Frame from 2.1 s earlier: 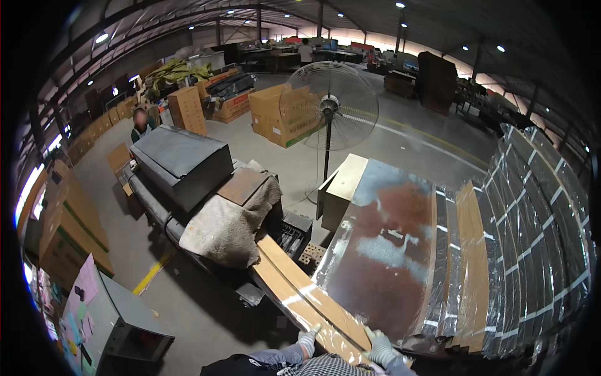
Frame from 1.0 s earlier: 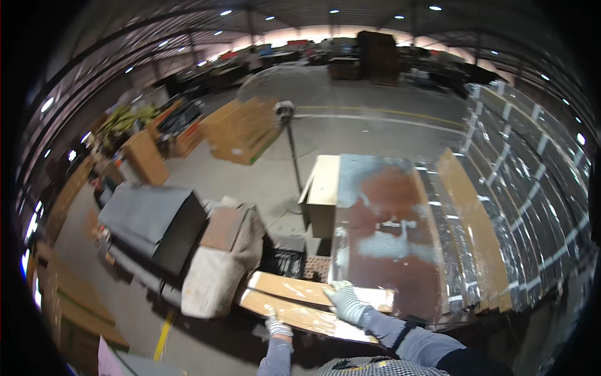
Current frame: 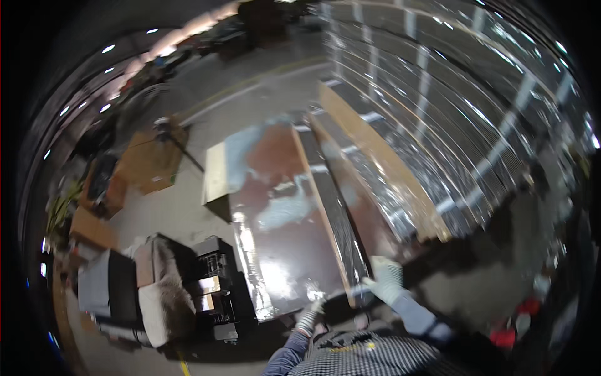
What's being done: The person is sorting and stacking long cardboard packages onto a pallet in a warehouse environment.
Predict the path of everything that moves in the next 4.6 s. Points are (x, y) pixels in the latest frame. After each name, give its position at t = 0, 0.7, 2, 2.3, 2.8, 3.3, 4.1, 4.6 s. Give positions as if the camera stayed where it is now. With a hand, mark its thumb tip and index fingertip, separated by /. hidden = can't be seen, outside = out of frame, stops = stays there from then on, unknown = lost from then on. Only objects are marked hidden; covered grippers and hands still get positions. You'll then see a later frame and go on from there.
long wrapped cardboard package: (327, 202) (339, 216) (273, 290) (256, 299) (262, 299) (252, 277) hidden hidden
long wrapped cardboard package: (362, 174) (399, 167) (287, 267) (268, 269) (262, 276) (256, 255) hidden hidden
long wrapped cardboard package: (385, 160) (385, 160) (385, 160) (385, 160) (385, 160) (393, 167) (364, 200) (349, 221)
long wrapped cardboard package: hidden hidden (354, 172) (354, 172) (354, 172) (354, 172) (412, 150) (391, 182)
left hand: (323, 298)/(326, 301) (345, 295)/(365, 293) (290, 295)/(278, 301) (262, 295)/(258, 299) (236, 301)/(244, 298) (283, 295)/(293, 296) (371, 296)/(370, 289) (340, 331)/(323, 324)
right hand: (368, 279)/(375, 261) (415, 273)/(425, 247) (339, 294)/(330, 269) (313, 288)/(300, 262) (275, 282)/(266, 267) (411, 235)/(420, 226) (452, 224)/(463, 208) (404, 274)/(411, 255)

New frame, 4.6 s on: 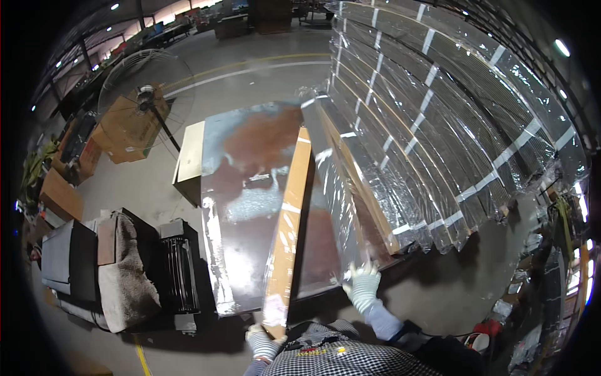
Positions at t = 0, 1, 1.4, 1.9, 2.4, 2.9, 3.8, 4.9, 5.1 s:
long wrapped cardboard package: (289, 226) (282, 238) (244, 265) (205, 312) (184, 307) (180, 305) (184, 282) hidden hidden
long wrapped cardboard package: (338, 188) (298, 223) (256, 248) (211, 287) (188, 277) (189, 274) (183, 257) hidden hidden
long wrapped cardboard package: (364, 183) (364, 183) (364, 183) (364, 183) (364, 183) (364, 183) (364, 183) (364, 183) (366, 165)
left hand: (283, 338)/(265, 331) (328, 302)/(323, 296) (308, 303)/(305, 297) (234, 303)/(232, 304) (203, 300)/(208, 310) (191, 300)/(203, 307) (229, 287)/(237, 283) (355, 216)/(349, 218) (355, 217)/(348, 218)
right hand: (347, 281)/(354, 262) (341, 299)/(362, 273) (330, 314)/(336, 293) (282, 300)/(269, 271) (250, 292)/(233, 263) (243, 292)/(227, 263) (313, 250)/(329, 245) (377, 248)/(380, 245) (398, 234)/(408, 235)

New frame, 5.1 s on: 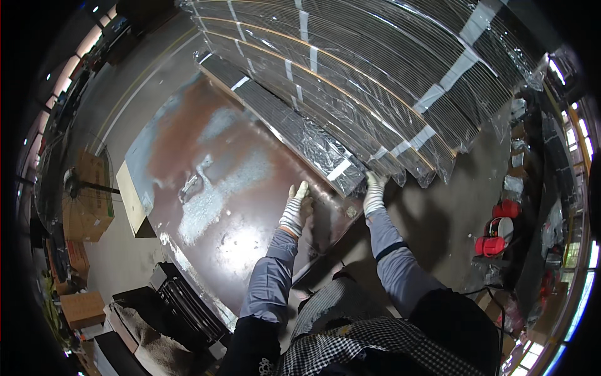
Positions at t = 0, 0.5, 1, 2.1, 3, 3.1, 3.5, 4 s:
long wrapped cardboard package: (280, 122) (281, 137) (231, 191) (214, 241) (216, 245) (214, 231) stops
long wrapped cardboard package: hidden (311, 128) (285, 131) (248, 207) (251, 213) (253, 211) (235, 195) (187, 316)
clear plastic sleeve: hidden hidden hidden hidden hidden hidden (301, 267) outside
left hand: (304, 183)/(300, 183) (305, 181)/(301, 183) (256, 256)/(260, 253) (246, 302)/(259, 294) (247, 319)/(248, 314) (279, 320)/(268, 311) (293, 263)/(296, 264) outside
right hand: (368, 172)/(381, 166) (350, 190)/(365, 170) (343, 200)/(355, 169) (325, 296)/(340, 277) (314, 290)/(317, 284) (313, 287)/(314, 286) (319, 286)/(316, 279) outside

